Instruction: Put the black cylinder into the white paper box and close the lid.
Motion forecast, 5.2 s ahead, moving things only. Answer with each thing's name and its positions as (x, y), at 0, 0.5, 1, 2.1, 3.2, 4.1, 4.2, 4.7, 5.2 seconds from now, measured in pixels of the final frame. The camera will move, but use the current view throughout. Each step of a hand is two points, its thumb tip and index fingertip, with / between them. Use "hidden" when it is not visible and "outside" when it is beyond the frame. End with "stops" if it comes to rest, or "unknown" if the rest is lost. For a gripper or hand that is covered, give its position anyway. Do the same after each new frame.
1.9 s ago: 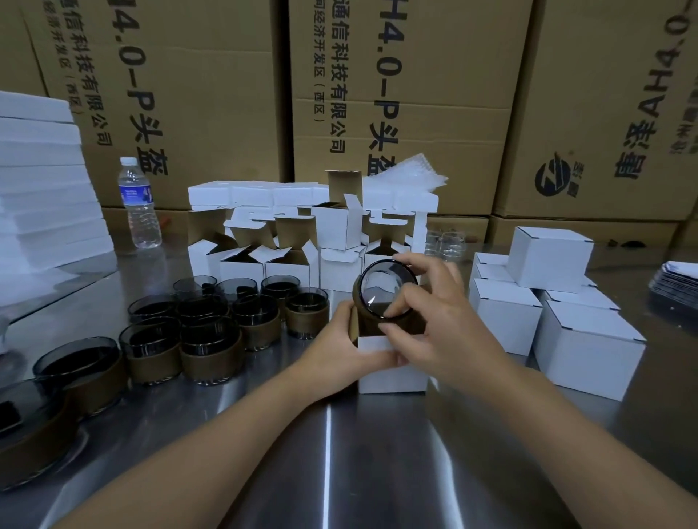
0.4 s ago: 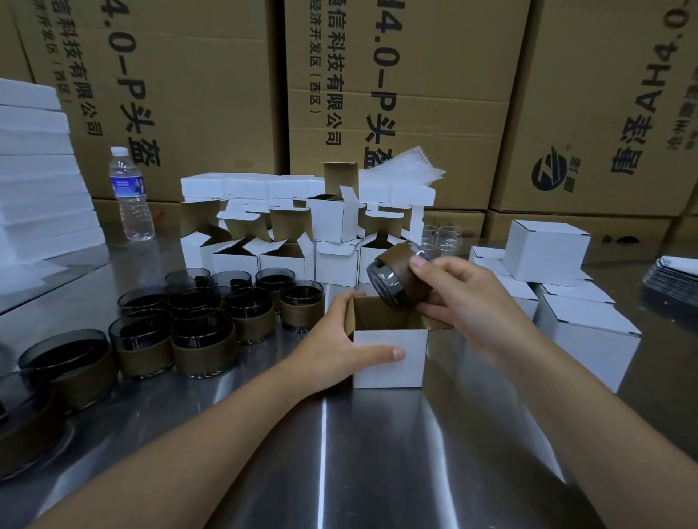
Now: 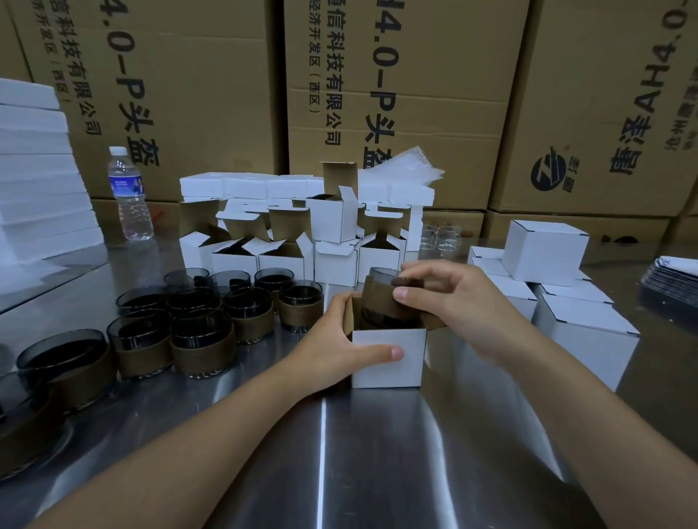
dark glass cup with brown sleeve: (388, 298) (378, 314) (375, 320) (379, 320) (379, 320) hidden hidden hidden hidden
left hand: (401, 352)/(371, 294) (400, 353)/(372, 296) (401, 355)/(370, 292) (396, 353)/(367, 290) (319, 325)/(332, 286) (359, 305)/(375, 308) (360, 304)/(376, 307) (360, 303)/(365, 278) (356, 299)/(369, 295)
right hand: (390, 291)/(390, 282) (380, 317)/(378, 314) (388, 316)/(384, 344) (407, 309)/(391, 311) (399, 314)/(398, 308) (398, 315)/(391, 309) (400, 315)/(391, 307) (400, 315)/(391, 290) (403, 317)/(393, 300)

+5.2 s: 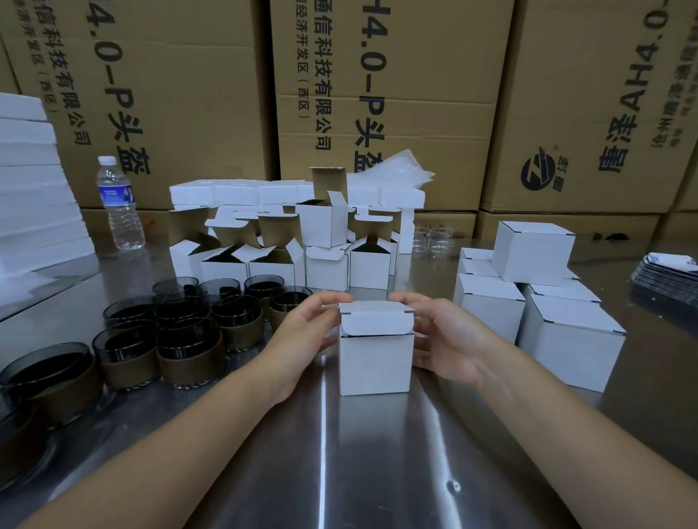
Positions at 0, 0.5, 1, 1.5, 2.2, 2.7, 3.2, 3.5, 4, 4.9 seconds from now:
left hand: (345, 304)/(357, 300) (337, 308)/(354, 303) (347, 316)/(356, 305) (339, 308)/(353, 310) (356, 344)/(360, 310) (355, 328)/(352, 298) (353, 322)/(353, 295) (355, 320)/(354, 303) (355, 320)/(356, 307) (346, 312)/(361, 311)
right hand: (392, 321)/(381, 305) (401, 308)/(383, 304) (386, 317)/(380, 302) (380, 300)/(377, 299) (379, 349)/(365, 309) (378, 332)/(370, 299) (374, 321)/(371, 295) (375, 316)/(369, 299) (380, 306)/(369, 305) (375, 310)/(366, 313)

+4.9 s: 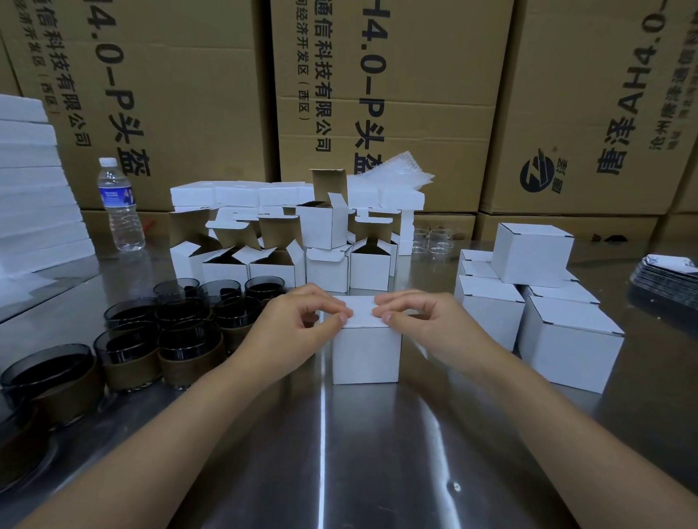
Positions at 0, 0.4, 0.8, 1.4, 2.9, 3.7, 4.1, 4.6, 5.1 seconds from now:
small white paper box: (366, 341) (367, 342) (365, 342) (395, 338) (500, 337) stops
small white paper box: (371, 266) (371, 266) (371, 266) (371, 266) (371, 266) (388, 271) (359, 279) (331, 328) (342, 337)
left hand: (347, 313)/(361, 312) (347, 314)/(364, 318) (347, 314)/(362, 317) (346, 322)/(368, 301) (365, 355)/(377, 344) (367, 357)/(383, 339) (352, 332)/(368, 300) (351, 321)/(359, 280) (335, 315)/(353, 283)
right hand: (376, 312)/(367, 314) (376, 316)/(368, 323) (363, 313)/(371, 322) (365, 330)/(397, 293) (381, 300)/(400, 279) (389, 269)/(394, 265) (356, 290)/(363, 285) (340, 341)/(346, 330) (348, 324)/(336, 307)

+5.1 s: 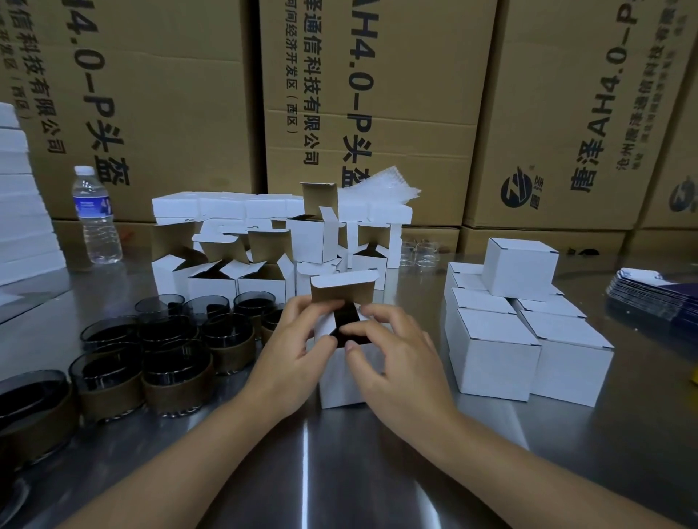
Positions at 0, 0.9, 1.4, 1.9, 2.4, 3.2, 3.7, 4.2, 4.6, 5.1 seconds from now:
left hand: (332, 334)/(351, 301) (292, 339)/(322, 309) (346, 326)/(319, 307) (373, 375)/(336, 313) (364, 360)/(332, 317) (370, 366)/(327, 316) (370, 367)/(325, 316) (316, 339)/(321, 337) (324, 321)/(313, 302) (323, 324)/(343, 288)
right hand: (348, 344)/(334, 325) (344, 339)/(338, 324) (347, 339)/(342, 321) (366, 340)/(345, 318) (349, 342)/(335, 334) (390, 313)/(387, 321) (376, 322)/(378, 318) (382, 329)/(396, 343) (379, 326)/(388, 327) (378, 320)/(369, 297)

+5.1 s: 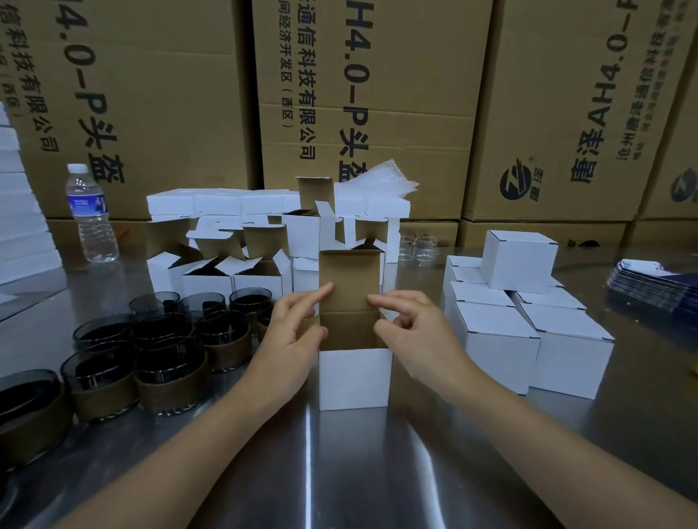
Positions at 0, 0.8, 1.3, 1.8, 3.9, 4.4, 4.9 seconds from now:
dark glass cup with brown sleeve: (26, 416) (26, 416) (26, 416) (26, 416) hidden (346, 276) (373, 279)
left hand: (319, 320)/(338, 282) (317, 320)/(333, 288) (321, 324)/(341, 307) (325, 323)/(340, 307) unknown
right hand: (375, 315)/(366, 291) (372, 315)/(362, 292) (372, 314)/(362, 304) (370, 316)/(361, 315) unknown

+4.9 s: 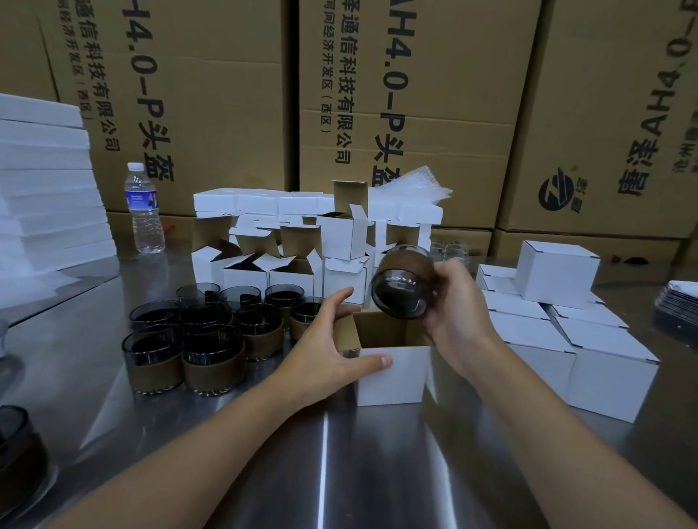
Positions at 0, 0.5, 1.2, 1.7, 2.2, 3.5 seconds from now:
dark glass cup with brown sleeve: (405, 282) (405, 282) (394, 285) (410, 270) (419, 272) (391, 305)
right hand: (423, 265)/(403, 266) (391, 271)/(398, 253) (365, 313)/(393, 240) (401, 269)/(414, 243) (436, 262)/(420, 261) (387, 310)/(390, 298)

